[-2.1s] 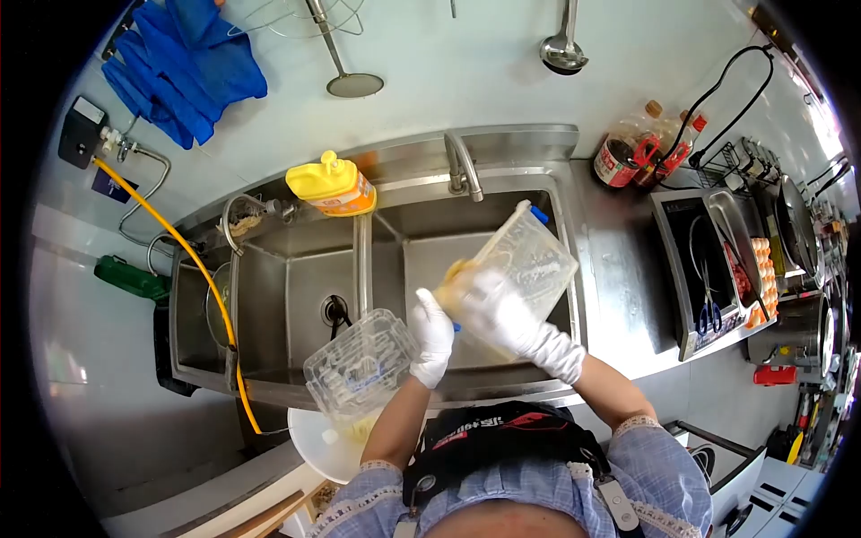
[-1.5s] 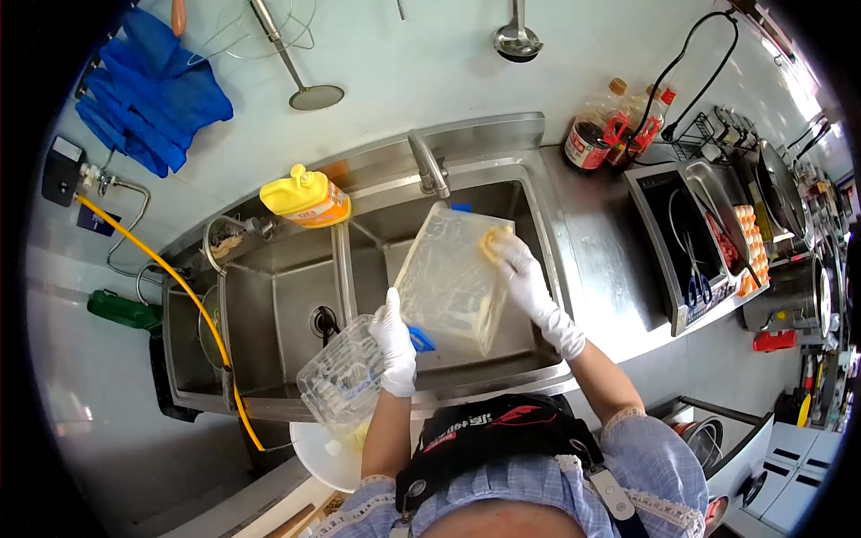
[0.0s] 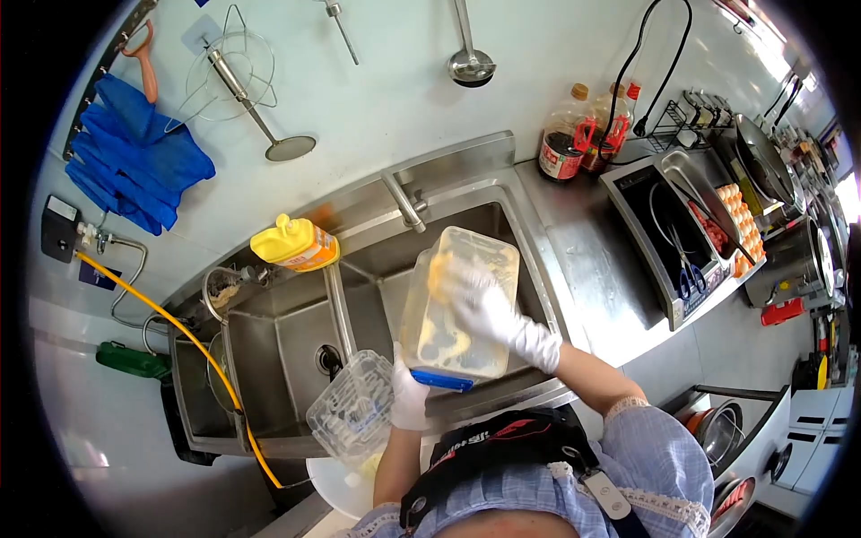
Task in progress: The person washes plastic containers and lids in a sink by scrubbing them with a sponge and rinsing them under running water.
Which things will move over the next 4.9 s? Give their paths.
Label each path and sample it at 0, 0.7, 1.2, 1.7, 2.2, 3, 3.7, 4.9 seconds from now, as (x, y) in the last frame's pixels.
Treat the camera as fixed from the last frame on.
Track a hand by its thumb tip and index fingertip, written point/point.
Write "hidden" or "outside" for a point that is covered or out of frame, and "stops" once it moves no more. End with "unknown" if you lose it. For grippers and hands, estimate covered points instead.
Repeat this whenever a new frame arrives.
clear plastic container with blue latches: (461, 307) (451, 304) (459, 298) (462, 302) (474, 306) (456, 300) (446, 299) (435, 295)
yellow scrubbing sponge: (444, 274) (483, 308) (477, 315) (435, 304) (443, 295) (497, 334) (464, 315) (484, 275)
left hand: (395, 344)/(416, 332) (392, 340)/(415, 330) (402, 332)/(421, 326) (405, 330)/(425, 319) (416, 319)/(428, 314) (403, 317)/(415, 315) (403, 329)/(414, 326) (420, 347)/(433, 327)
right hand: (455, 300)/(439, 285) (495, 326)/(482, 308) (491, 333)/(476, 325) (448, 338)/(432, 319) (477, 330)/(449, 313) (506, 327)/(493, 323) (481, 344)/(460, 331) (471, 307)/(474, 287)

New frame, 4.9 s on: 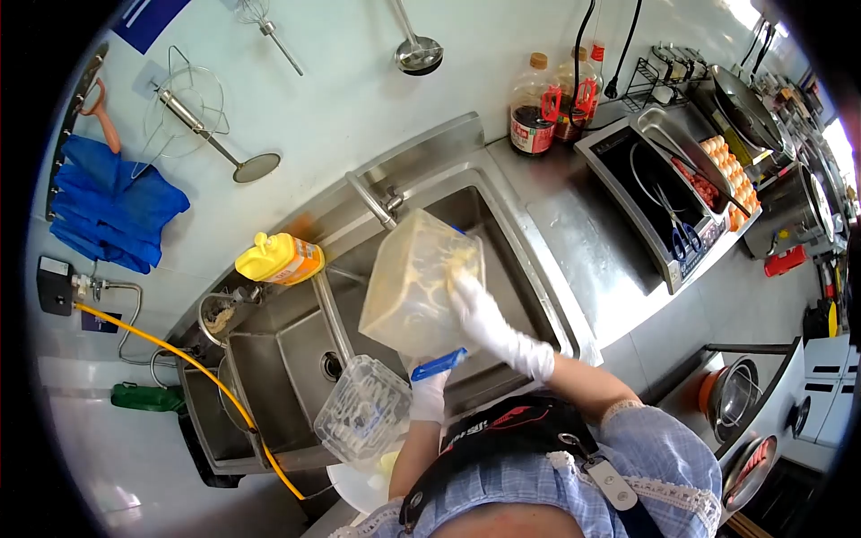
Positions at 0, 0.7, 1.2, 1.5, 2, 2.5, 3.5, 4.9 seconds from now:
clear plastic container with blue latches: (421, 289) (428, 292) (474, 316) (484, 311) (452, 309) (438, 282) (433, 278) (435, 268)
yellow scrubbing sponge: (461, 264) (457, 276) (524, 257) (528, 252) (467, 237) hidden hidden (491, 324)
left hand: (414, 343)/(424, 322) (422, 329)/(442, 313) (396, 344)/(408, 348) (406, 341)/(403, 356) (393, 350)/(404, 355) (405, 315)/(415, 333) (402, 310)/(415, 325) (413, 253)/(419, 256)
right hand: (453, 298)/(454, 276) (449, 312)/(448, 279) (509, 237)/(496, 246) (512, 236)/(495, 229) (473, 244)/(463, 245) (401, 190)/(394, 181) (407, 204)/(404, 201) (416, 244)/(408, 248)

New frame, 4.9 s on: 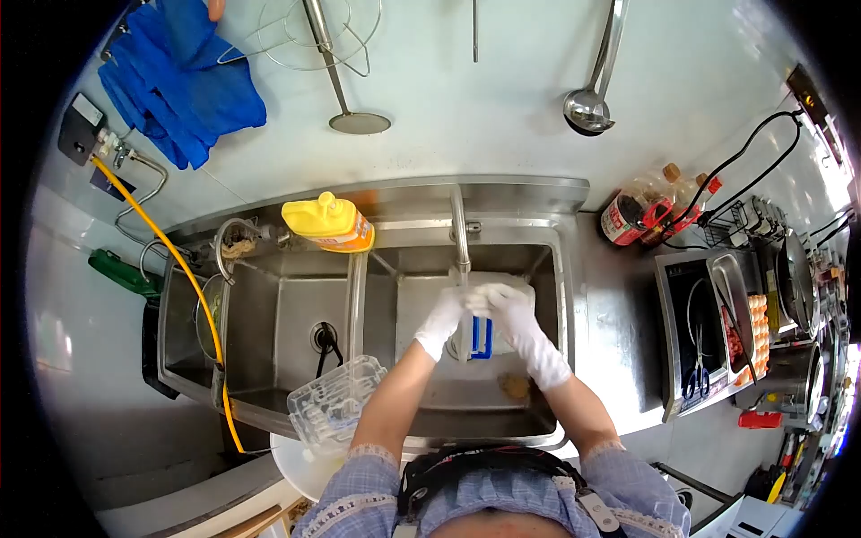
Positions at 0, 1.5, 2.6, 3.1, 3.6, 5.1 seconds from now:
clear plastic container with blue latches: (491, 317) (490, 303) (469, 293) (455, 285) (463, 294) (470, 302)
left hand: (475, 290)/(478, 294) (453, 260)/(461, 273) (451, 271)/(463, 271) (440, 272)/(451, 272) (447, 292)/(456, 292) (433, 287)/(446, 291)
right hand: (489, 289)/(478, 288) (477, 310)/(476, 307) (466, 269)/(462, 277) (464, 258)/(456, 271) (466, 281)/(463, 298) (515, 315)/(518, 306)

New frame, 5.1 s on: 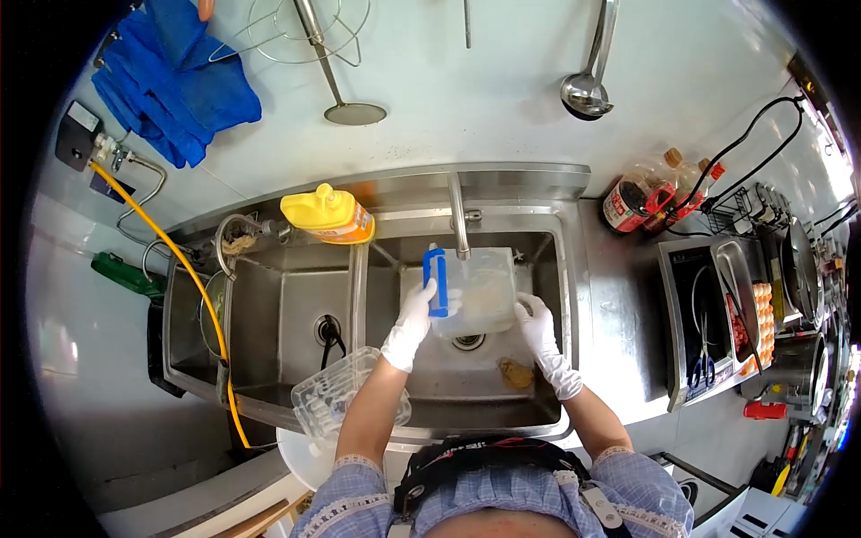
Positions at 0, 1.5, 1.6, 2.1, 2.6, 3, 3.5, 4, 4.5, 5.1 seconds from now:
clear plastic container with blue latches: (471, 291) (484, 327) (484, 329) (501, 342) (496, 292) (457, 316) (460, 310) (465, 288) (461, 280) (493, 301)
left hand: (433, 277)/(447, 280) (476, 369)/(469, 359) (478, 376)/(471, 363) (457, 283)/(465, 287) (477, 308)/(479, 303) (476, 336)/(478, 323) (455, 272)/(465, 273) (468, 287)/(473, 279) (443, 253)/(458, 257) (465, 298)/(474, 297)
right hand: (517, 303)/(520, 294) (455, 290)/(465, 285) (460, 291)/(461, 294) (479, 369)/(482, 344) (504, 312)/(509, 297) (469, 279)/(469, 277) (464, 287)/(468, 263) (473, 290)/(473, 276) (465, 283)/(464, 272) (498, 312)/(497, 301)

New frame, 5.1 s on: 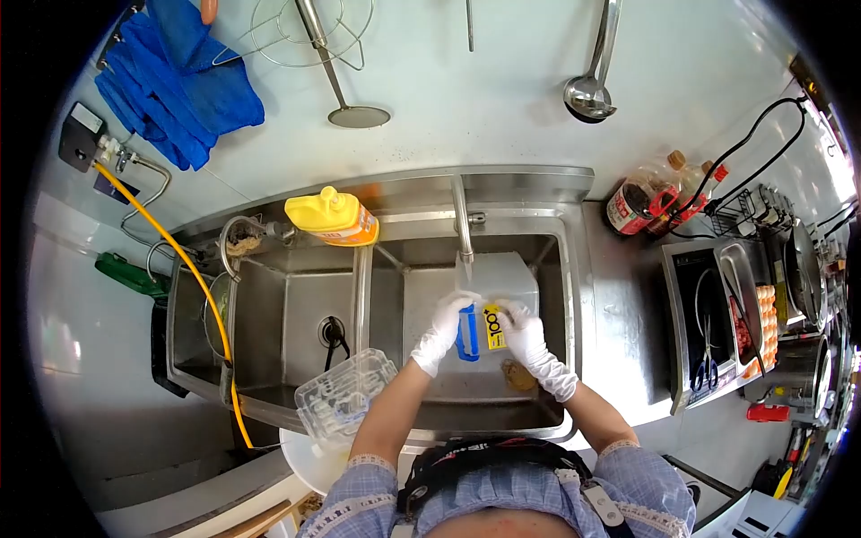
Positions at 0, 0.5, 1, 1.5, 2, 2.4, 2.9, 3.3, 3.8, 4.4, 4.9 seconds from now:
clear plastic container with blue latches: (496, 304) (491, 309) (497, 323) (502, 325) (494, 323) (483, 310) (493, 308) (494, 332) (531, 342) (497, 337) (455, 301)
left hand: (469, 300)/(478, 299) (479, 315)/(482, 316) (477, 360)/(485, 357) (475, 326)/(478, 320) (461, 360)/(465, 352) (459, 322)/(460, 317) (497, 298)/(491, 293) (437, 294)/(430, 283) (479, 277)/(473, 276) (440, 299)/(438, 298) (406, 295)/(400, 285)
right hand: (501, 315)/(501, 303) (500, 308)/(499, 299) (475, 336)/(482, 337) (475, 361)/(485, 363) (485, 380)/(487, 380) (487, 375)/(489, 371) (506, 342)/(509, 336) (556, 326)/(553, 322) (601, 344)/(596, 337) (565, 315)/(559, 313) (522, 313)/(528, 292)

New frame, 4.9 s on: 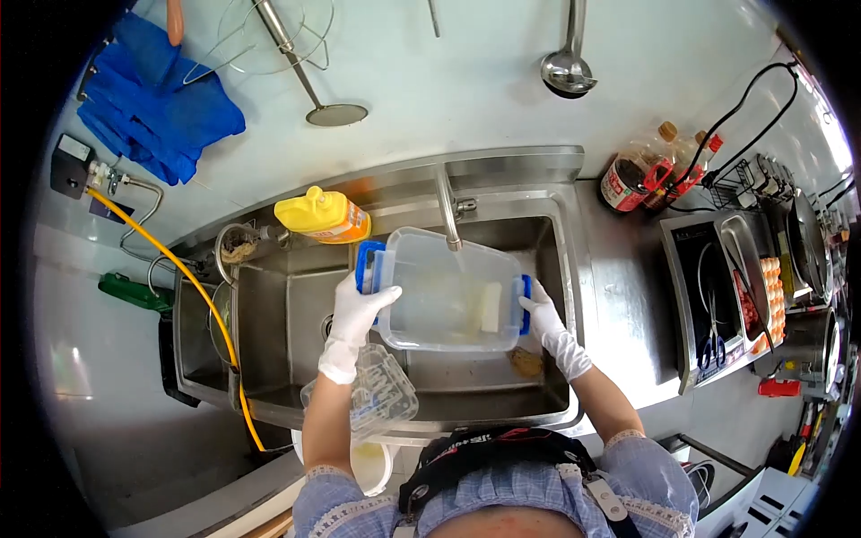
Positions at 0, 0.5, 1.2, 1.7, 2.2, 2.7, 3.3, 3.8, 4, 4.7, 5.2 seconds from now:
clear plastic container with blue latches: (448, 291) (414, 288) (419, 297) (433, 301) (413, 290) (418, 286) (436, 283) (441, 293) (448, 283) (480, 312) (492, 318)
left hand: (396, 288)/(389, 278) (404, 279)/(401, 257) (422, 236)/(426, 230) (386, 310)/(385, 299) (393, 335)/(383, 322) (405, 342)/(390, 319) (423, 326)/(414, 309) (373, 331)/(371, 311) (379, 300)/(380, 289) (414, 298)/(415, 305) (423, 296)/(424, 303)
right hand: (520, 298)/(525, 277) (468, 299)/(467, 285) (460, 322)/(453, 314) (498, 293)/(494, 287) (488, 262)/(495, 247) (461, 247)/(456, 258) (415, 335)/(414, 338) (506, 280)/(508, 268) (519, 277)/(520, 269) (548, 302)/(543, 303) (571, 278)/(565, 276)

